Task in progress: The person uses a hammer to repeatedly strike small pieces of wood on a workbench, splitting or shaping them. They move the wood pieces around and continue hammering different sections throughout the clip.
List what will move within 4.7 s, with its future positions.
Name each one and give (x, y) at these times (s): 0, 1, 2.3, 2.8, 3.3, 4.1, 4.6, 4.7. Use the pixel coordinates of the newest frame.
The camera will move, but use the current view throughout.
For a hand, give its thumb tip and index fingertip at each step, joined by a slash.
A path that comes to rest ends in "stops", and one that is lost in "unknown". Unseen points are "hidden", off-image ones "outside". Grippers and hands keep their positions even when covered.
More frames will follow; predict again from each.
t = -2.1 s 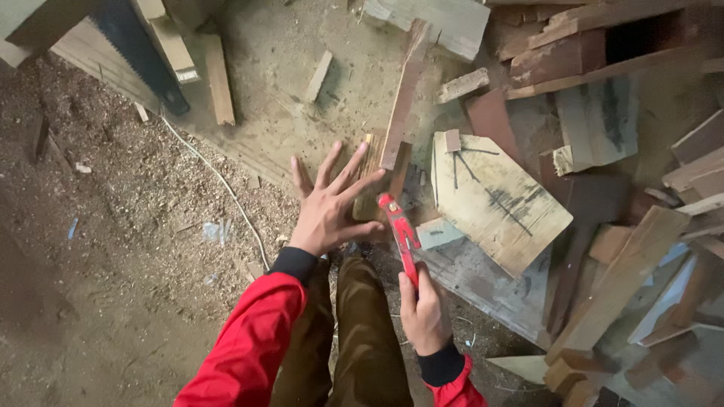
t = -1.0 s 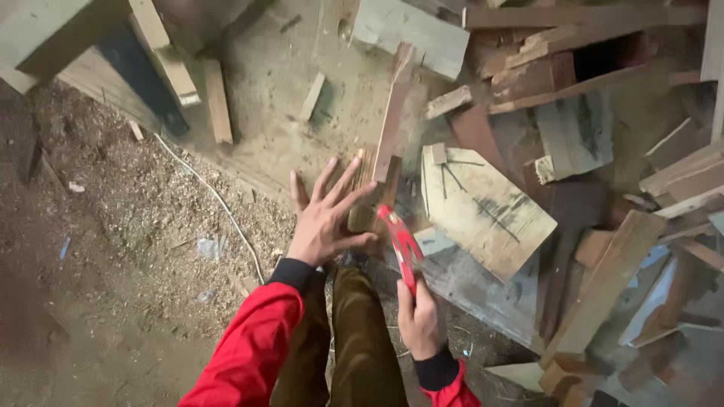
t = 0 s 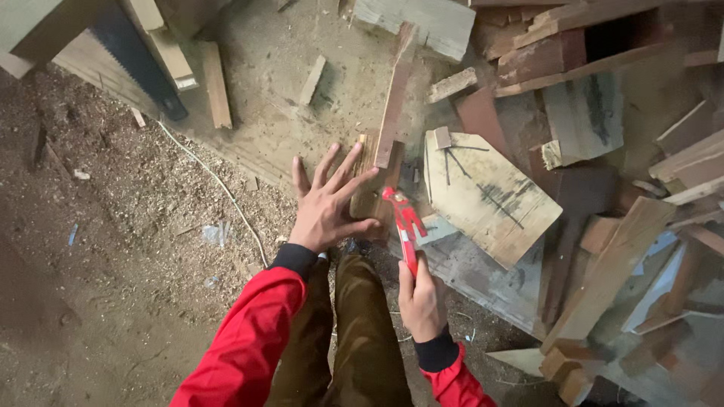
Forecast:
left hand: (380, 230)/(375, 173) (377, 228)/(368, 164) (366, 239)/(362, 155) (368, 238)/(364, 154) (370, 236)/(366, 151) (361, 243)/(362, 148) (359, 241)/(367, 149) (361, 239)/(369, 149)
right hand: (403, 265)/(409, 259) (397, 265)/(405, 253) (396, 256)/(402, 255) (398, 257)/(403, 255) (401, 252)/(405, 247) (401, 249)/(406, 244) (398, 251)/(400, 252) (395, 247)/(399, 248)

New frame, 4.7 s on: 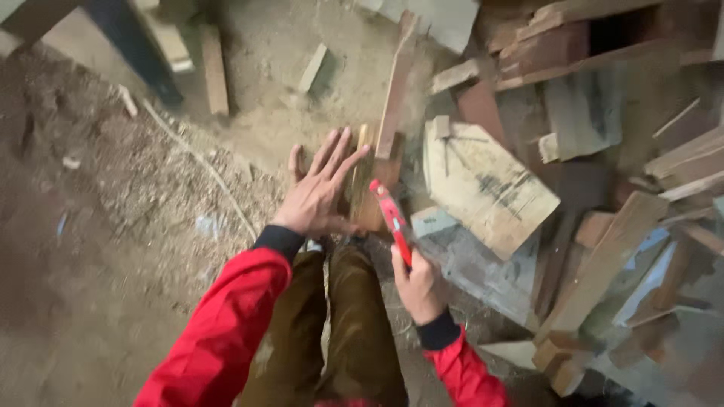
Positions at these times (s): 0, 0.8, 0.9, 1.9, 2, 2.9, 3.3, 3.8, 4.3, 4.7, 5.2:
red claw hammer: (395, 226) (390, 230) (394, 245) (445, 320) (397, 242) (434, 327) (392, 236) (389, 240) (391, 239) (403, 254) (395, 231)
left hand: (357, 236)/(364, 144) (358, 170)/(362, 122) (362, 179)/(363, 132) (364, 174)/(367, 134) (365, 174)/(368, 133) (363, 172)/(363, 131) (362, 171)/(364, 131) (364, 173)/(365, 131) (361, 171)/(361, 131) (355, 168)/(358, 131) (356, 168)/(359, 130)
right hand: (391, 243)/(396, 243) (398, 266)/(395, 266) (402, 263)/(397, 265) (415, 307)/(401, 293) (404, 274)/(401, 273) (422, 308)/(417, 294) (402, 274)/(403, 271) (406, 272)/(403, 264) (399, 266)/(400, 260) (408, 275)/(397, 275) (399, 255)/(394, 254)

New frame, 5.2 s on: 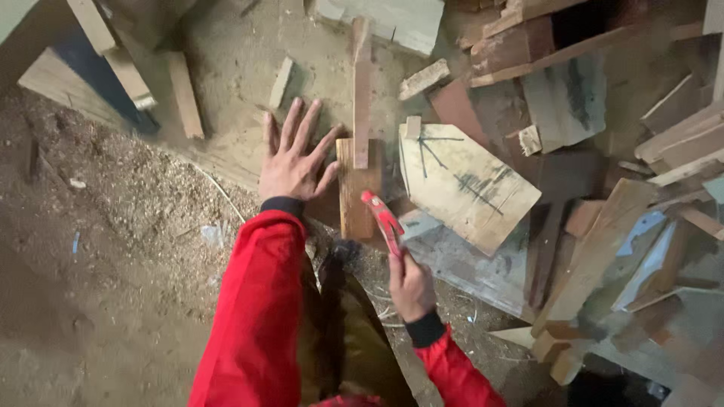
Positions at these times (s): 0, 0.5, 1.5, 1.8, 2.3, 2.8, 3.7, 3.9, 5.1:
red claw hammer: (389, 232) (376, 230) (387, 221) (391, 254) (423, 261) (412, 283) (386, 238) (412, 267) (433, 267)
left hand: (340, 168)/(340, 130) (341, 163)/(339, 125) (337, 165)/(339, 125) (339, 164)/(336, 124) (333, 162)/(332, 120) (334, 159)/(332, 118) (332, 161)/(330, 117) (330, 162)/(330, 120) (319, 135)/(360, 109)
right hand: (393, 256)/(390, 255) (390, 262)/(391, 261) (396, 261)/(392, 265) (397, 272)/(402, 252) (399, 275)/(391, 273) (397, 274)/(390, 277) (393, 272)/(386, 267) (396, 269)/(389, 259) (433, 297)/(423, 301)

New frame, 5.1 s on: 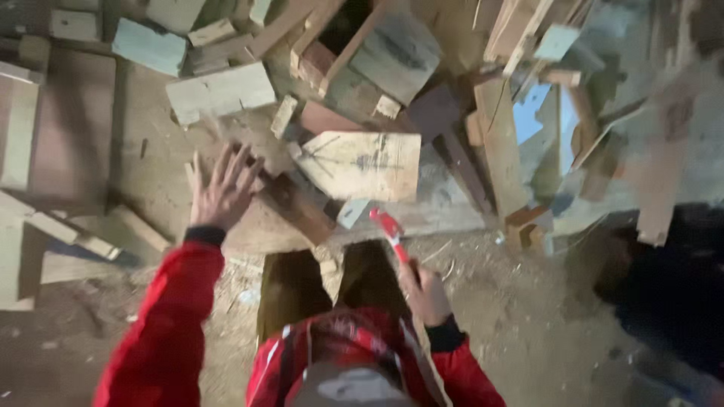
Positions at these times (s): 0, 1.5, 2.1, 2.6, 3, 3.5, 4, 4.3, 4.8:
red claw hammer: (396, 241) (432, 197) (514, 158) (530, 173) (550, 170) (507, 182) (504, 208) (485, 205) (474, 223)
wood block with thin strip attached: (285, 199) (364, 199) (398, 175) (403, 172) (409, 203) (379, 182) (306, 176) (290, 163) (278, 193)
left hand: (247, 192)/(258, 157) (329, 261)/(314, 256) (358, 259)/(347, 246) (350, 257)/(338, 252) (353, 272)/(341, 274) (376, 269)/(358, 260) (253, 217)/(246, 207) (274, 226)/(264, 233) (284, 258)/(279, 256)
right hand: (405, 267)/(405, 273) (393, 220)/(419, 219) (449, 175)/(479, 146) (450, 203)/(479, 174) (460, 222)/(488, 181) (468, 200)/(484, 198) (486, 210)/(486, 221) (462, 212)/(468, 220) (454, 212)/(451, 204)

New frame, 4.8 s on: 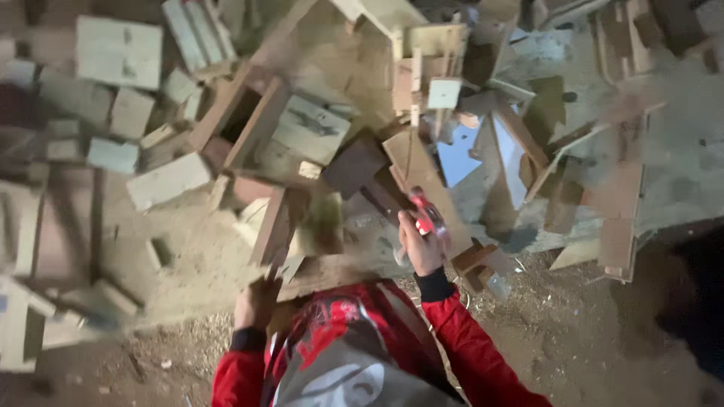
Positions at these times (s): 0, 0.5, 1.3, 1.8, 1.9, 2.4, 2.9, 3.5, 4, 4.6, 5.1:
red claw hammer: (425, 223) (412, 226) (486, 278) (484, 200) (479, 189) (484, 178) (552, 84) outside (447, 108) (314, 232) (196, 250)
wood block with thin strip attached: (279, 232) (320, 190) stops
long brown plank with end blocks: (428, 194) (428, 194) (428, 194) (428, 194) (428, 194) (531, 127) (625, 5) outside (538, 58) hidden hidden
wooden frame with plywood panel: (34, 243) (34, 243) (34, 243) (34, 243) (34, 243) (34, 243) (34, 243) (34, 243) (34, 243) (34, 243) outside
left hand: (280, 284)/(278, 283) (220, 301)/(209, 285) (364, 262)/(368, 260) (426, 197)/(417, 191) (435, 186)/(419, 180) (452, 179)/(446, 177) (407, 171)/(405, 163) (392, 208)/(388, 203) (368, 235)/(365, 228) (214, 320)/(215, 314) (109, 300)/(99, 300)
right hand: (403, 216)/(403, 210) (413, 237)/(415, 231) (481, 287)/(491, 291) (489, 205)/(493, 205) (479, 196)/(484, 199) (481, 186)/(483, 181) (540, 91)/(555, 99) outside (516, 92)/(523, 94) (314, 237)/(315, 232) (188, 257)/(197, 245)

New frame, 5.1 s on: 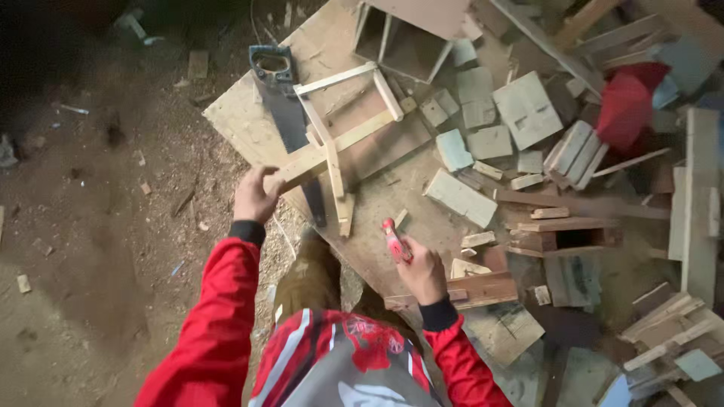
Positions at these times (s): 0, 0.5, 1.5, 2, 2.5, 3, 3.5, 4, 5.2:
red claw hammer: (396, 243) (371, 234) (380, 275) (513, 262) (619, 240) (576, 259) (502, 244) (421, 236) (430, 250)
wooden frame with plywood panel: (351, 136) (378, 157) (402, 186) (538, 163) (635, 184) (636, 192) (653, 171) stops
hand saw: (288, 122) (288, 122) (288, 122) (288, 122) (288, 122) (288, 122) (288, 122) (302, 177) (297, 62)
left hand: (281, 179)/(272, 168) (320, 212)/(305, 201) (315, 213)/(309, 218) (474, 189)/(462, 193) (608, 171)/(592, 171) (606, 184)/(603, 173) (345, 169)/(339, 161) (300, 138)/(311, 119) (256, 0)/(235, 7)
right hand: (391, 243)/(397, 237) (358, 242)/(372, 237) (369, 280)/(379, 277) (506, 269)/(515, 266) (614, 233)/(611, 246) (570, 258)/(570, 259) (493, 243)/(496, 252) (413, 239)/(420, 246) (420, 252)/(425, 259)

